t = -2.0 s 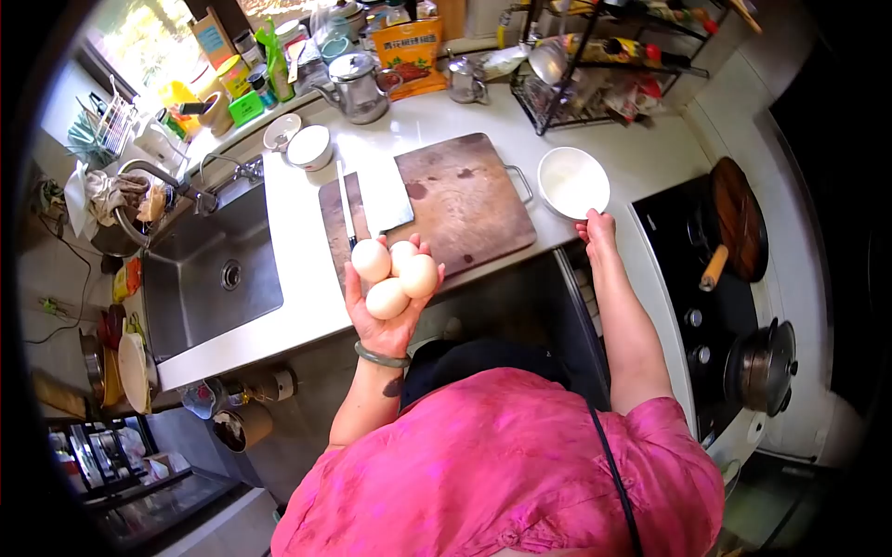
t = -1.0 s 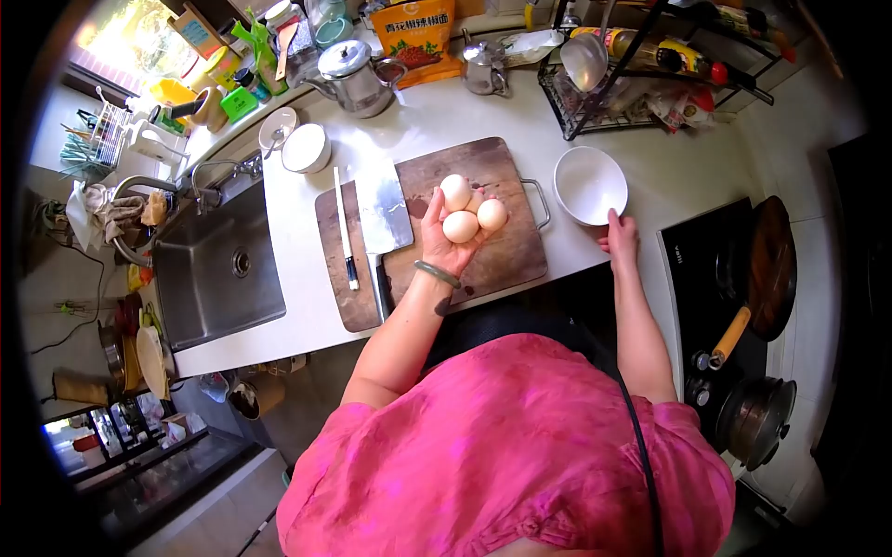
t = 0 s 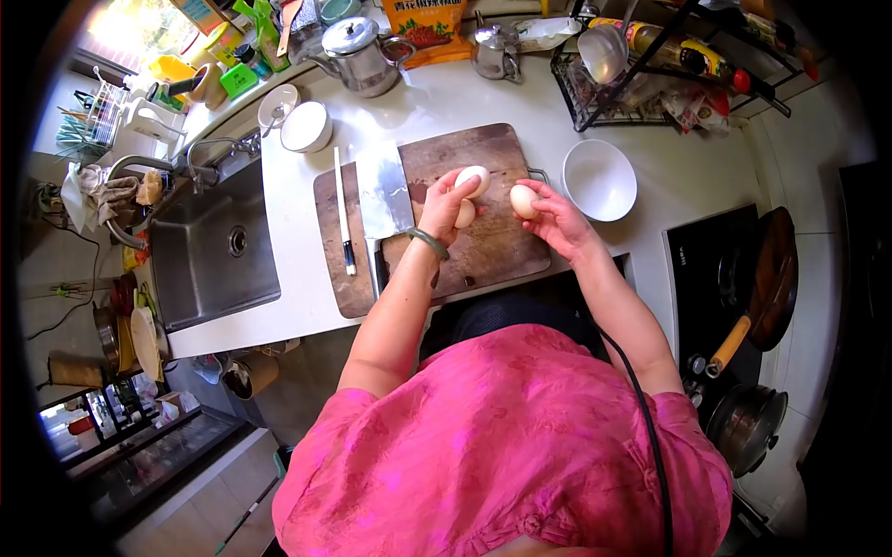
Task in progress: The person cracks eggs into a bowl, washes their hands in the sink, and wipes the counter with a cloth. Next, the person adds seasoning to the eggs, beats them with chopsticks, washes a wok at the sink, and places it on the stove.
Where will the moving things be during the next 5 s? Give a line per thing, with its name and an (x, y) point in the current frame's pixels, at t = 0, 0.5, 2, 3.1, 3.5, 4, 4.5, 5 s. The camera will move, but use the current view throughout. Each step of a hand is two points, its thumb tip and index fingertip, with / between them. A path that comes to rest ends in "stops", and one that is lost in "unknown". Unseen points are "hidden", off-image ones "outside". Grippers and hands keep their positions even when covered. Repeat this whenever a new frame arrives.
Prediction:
pale beige egg: (524, 201) (636, 208) (612, 166) (622, 167) (632, 170) (610, 157) (428, 183) (296, 356)
pale beige egg: (475, 182) (459, 172) stops
pale beige egg: (463, 213) hidden (441, 211) stops
left hand: (472, 174)/(477, 174) (488, 203)/(484, 177) (608, 175)/(617, 147) (604, 172)/(620, 156) (600, 171)/(622, 154) (611, 172)/(610, 143) (435, 204)/(404, 160) (298, 363)/(291, 352)
right hand: (534, 198)/(520, 186) (626, 216)/(642, 196) (626, 166)/(619, 158) (632, 179)/(634, 157) (635, 182)/(642, 163) (620, 163)/(620, 151) (482, 212)/(477, 186) (471, 216)/(473, 193)

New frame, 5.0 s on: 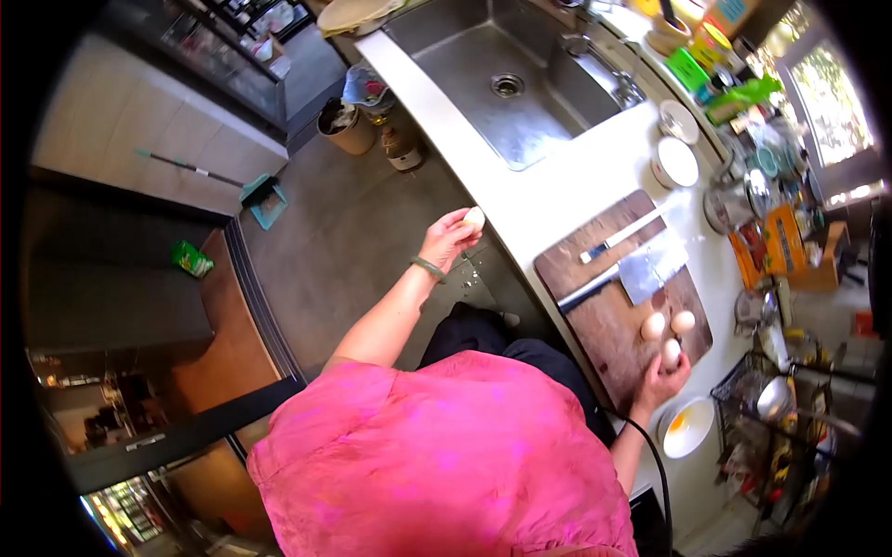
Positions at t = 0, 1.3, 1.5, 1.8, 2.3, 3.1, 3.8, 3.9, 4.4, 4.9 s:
whitish egg: (670, 352) (670, 387) (673, 384) (681, 393) (694, 428) (700, 440) (698, 441) (698, 441) (700, 441) (704, 445)
left hand: (471, 227)/(472, 209) (531, 192)/(537, 172) (633, 254)/(649, 238) (690, 363)/(712, 356) (694, 432)/(708, 430) (699, 447)/(709, 442) (696, 442)/(706, 439) (696, 442)/(707, 440) (699, 439)/(712, 440) (702, 443)/(716, 444)
right hand: (662, 356)/(681, 354) (665, 389)/(682, 388) (671, 390)/(689, 392) (678, 401)/(694, 402) (698, 441)/(703, 434) (697, 450)/(707, 449) (696, 454)/(706, 450) (696, 455)/(707, 451) (696, 461)/(712, 455) (701, 467)/(715, 461)

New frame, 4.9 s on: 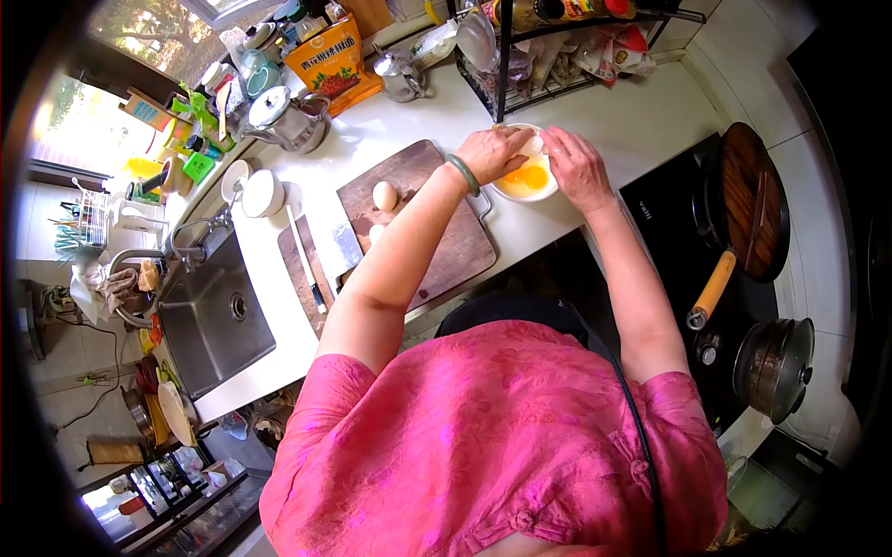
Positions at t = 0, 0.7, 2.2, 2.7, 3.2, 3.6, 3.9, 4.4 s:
whitish egg: (537, 145) (532, 160) (338, 285) (320, 454) (240, 480) hidden hidden hidden
pale beige egg: (385, 195) (385, 195) (385, 195) (389, 190) (355, 266) (350, 196) (391, 251) (421, 244)
left hand: (522, 157)/(529, 131) (514, 170)/(521, 147) (335, 303)/(341, 283) (322, 460)/(324, 452) (247, 476)/(252, 473) (303, 461)/(307, 459) (265, 443)/(264, 441) (246, 335)/(239, 321)
right hand: (558, 152)/(548, 133) (551, 168)/(543, 146) (397, 201)/(360, 201) (394, 198)/(382, 175) (338, 258)/(349, 242) (355, 202)/(359, 195) (388, 263)/(400, 243) (427, 258)/(421, 234)

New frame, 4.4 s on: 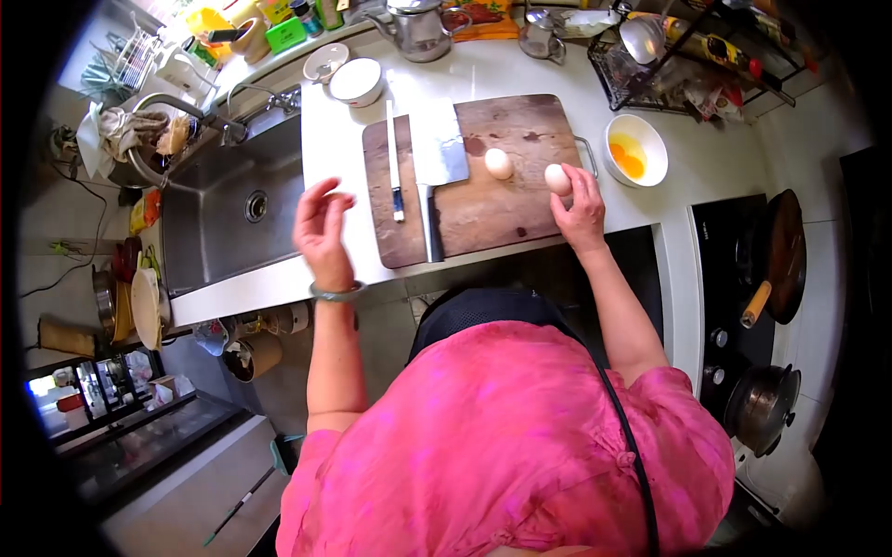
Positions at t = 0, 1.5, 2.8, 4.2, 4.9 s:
pale beige egg: (557, 178) (652, 136) (646, 122) (254, 404) hidden
pale beige egg: (498, 164) (498, 164) (498, 164) (520, 176) (459, 229)
left hand: (338, 200)/(333, 180) (647, 139)/(653, 124) (649, 126)/(642, 116) (249, 413)/(248, 411) (270, 399)/(274, 395)
right hand: (559, 194)/(566, 167) (663, 147)/(669, 130) (669, 133)/(676, 123) (514, 185)/(523, 159) (448, 235)/(459, 209)

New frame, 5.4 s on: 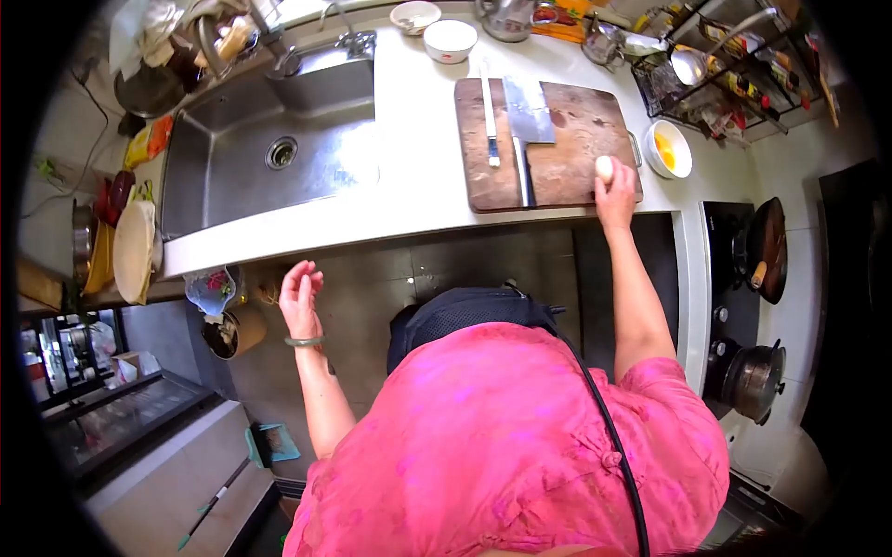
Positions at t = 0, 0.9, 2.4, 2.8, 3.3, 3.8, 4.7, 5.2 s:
pale beige egg: (605, 168) (683, 143) (699, 145) (700, 146) (700, 145) (702, 144) (700, 147) (712, 148)
left hand: (306, 275)/(304, 263) (684, 148)/(692, 132) (696, 145)/(694, 137) (699, 146)/(695, 138) (699, 145)/(697, 138) (696, 138)/(703, 133) (704, 137)/(710, 132) (710, 136)/(720, 125)
right hand: (601, 179)/(613, 159) (696, 146)/(684, 138) (700, 149)/(703, 142) (701, 150)/(703, 143) (699, 149)/(701, 141) (704, 153)/(711, 139) (698, 153)/(701, 150) (715, 154)/(718, 151)

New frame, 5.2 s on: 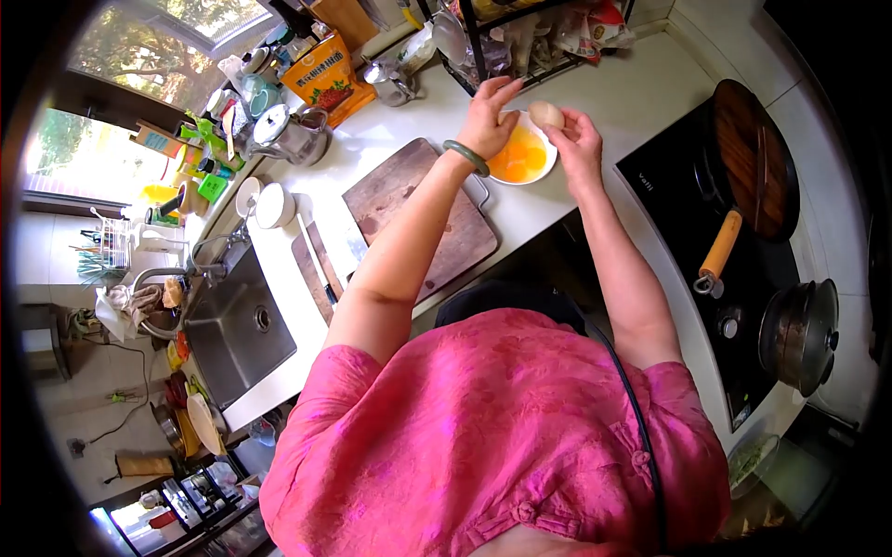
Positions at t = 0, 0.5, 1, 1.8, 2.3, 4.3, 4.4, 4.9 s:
pale beige egg: (545, 116) (541, 122) (502, 106) (287, 483) hidden hidden hidden hidden
left hand: (516, 113)/(521, 83) (460, 154)/(457, 132) (308, 329)/(294, 312) (328, 543)/(325, 535) (313, 546)/(309, 540) (215, 331)/(215, 325) (216, 328)/(216, 321) (226, 326)/(231, 327)
right hand: (547, 126)/(559, 112) (541, 129)/(549, 115) (513, 113)/(517, 104) (283, 479)/(287, 478) (273, 482)/(277, 479) (225, 313)/(229, 316) (228, 313)/(228, 318) (224, 325)/(222, 329)

